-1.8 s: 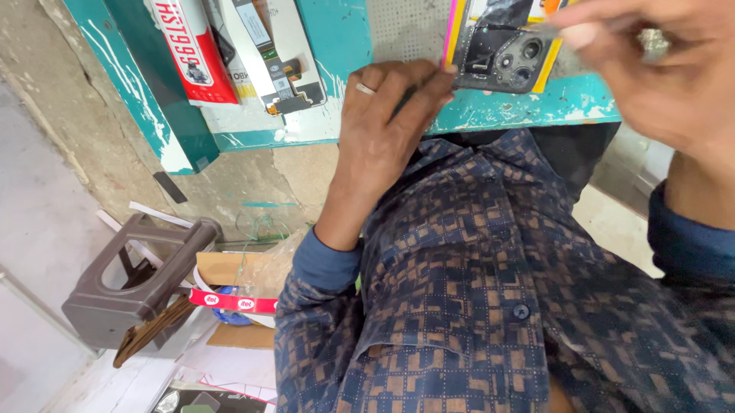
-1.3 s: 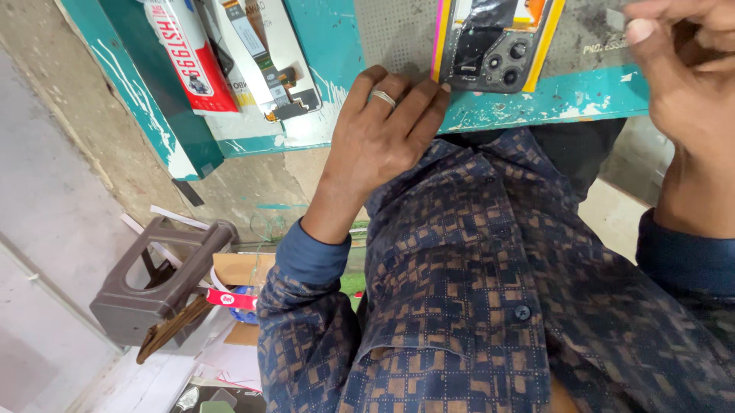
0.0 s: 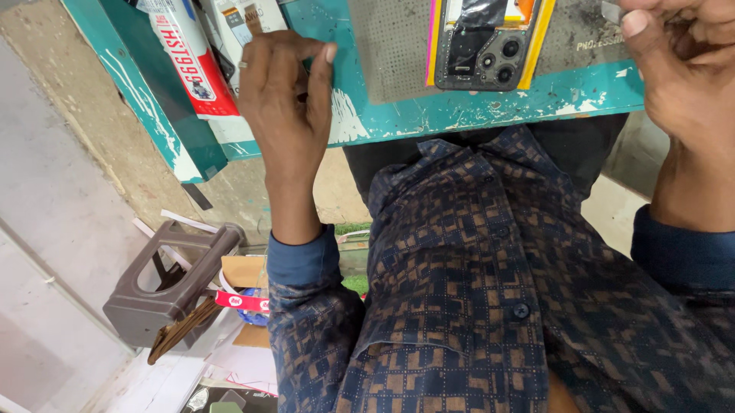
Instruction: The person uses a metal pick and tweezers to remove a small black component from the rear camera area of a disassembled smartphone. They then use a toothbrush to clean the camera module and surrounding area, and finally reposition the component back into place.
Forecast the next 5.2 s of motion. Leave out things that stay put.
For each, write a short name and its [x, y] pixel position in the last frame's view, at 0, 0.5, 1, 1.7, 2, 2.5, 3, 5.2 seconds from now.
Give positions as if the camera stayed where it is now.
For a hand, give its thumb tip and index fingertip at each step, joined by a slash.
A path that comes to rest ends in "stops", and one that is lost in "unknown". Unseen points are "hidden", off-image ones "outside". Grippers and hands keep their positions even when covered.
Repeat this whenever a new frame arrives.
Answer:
disassembled smartphone: [487, 25] [487, 25] [487, 25] [487, 25] [487, 25] [487, 25] [487, 25] [516, 10]
thin metal pick: [611, 13] [613, 9] [593, 33] [586, 33] [593, 31] [596, 33] hidden [589, 24]
flat yellow pad: [535, 48] [535, 48] [535, 48] [535, 48] [535, 48] [535, 48] [535, 48] [493, 78]
left hand: [328, 47]/[315, 48] [445, 114]/[457, 84] [494, 114]/[489, 90] [476, 95]/[484, 83] [304, 71]/[300, 82] [385, 83]/[377, 96] [481, 99]/[471, 65] [459, 42]/outside
right hand: [634, 25]/[632, 25] [635, 23]/[640, 43] [620, 43]/[620, 24] [607, 39]/[607, 27] [611, 35]/[612, 22] [612, 39]/[615, 27] [546, 92]/[540, 74] [595, 43]/[610, 24]

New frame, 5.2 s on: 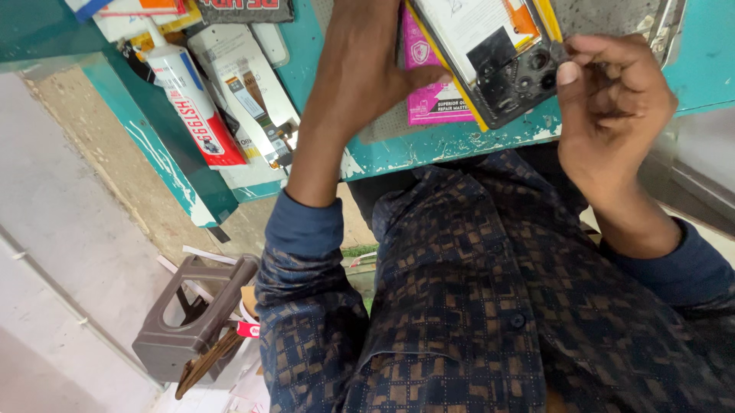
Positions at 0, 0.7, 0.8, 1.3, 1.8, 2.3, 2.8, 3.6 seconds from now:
disassembled smartphone: [487, 48] [471, 61] [472, 64] [468, 59] [471, 58] [487, 69] [488, 72] [475, 66]
thin metal pick: [558, 52] hidden hidden hidden hidden [514, 62] [510, 63] [495, 82]
flat yellow pad: [473, 109] hidden hidden hidden hidden [502, 128] stops
left hand: [442, 76]/outside [417, 85]/[397, 35] [417, 82]/[398, 38] [421, 80]/[402, 40] [419, 77]/[402, 37] [430, 101]/[440, 77] [432, 84]/[431, 80] [376, 125]/[373, 118]
right hand: [567, 67]/[577, 51] [497, 96]/[474, 92] [498, 102]/[474, 95] [492, 96]/[469, 91] [481, 87]/[469, 86] [541, 77]/[531, 73] [538, 75]/[528, 74] [536, 102]/[518, 87]

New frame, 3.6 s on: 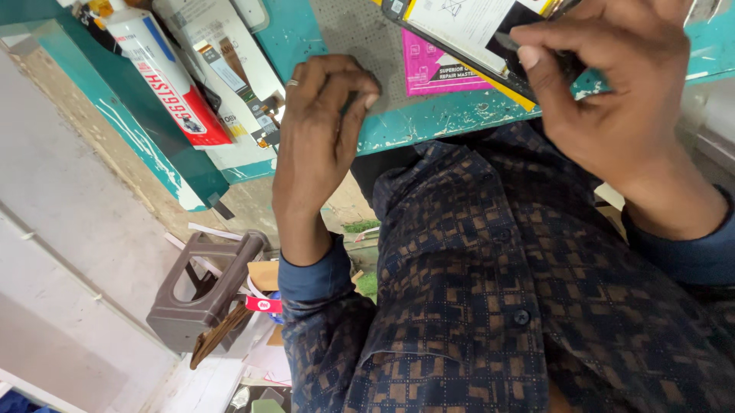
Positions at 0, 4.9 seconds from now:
thin metal pick: [506, 41] [509, 77]
left hand: [373, 95]/[370, 87] [430, 46]/[396, 5]
right hand: [554, 63]/[533, 47] [550, 97]/[532, 88]

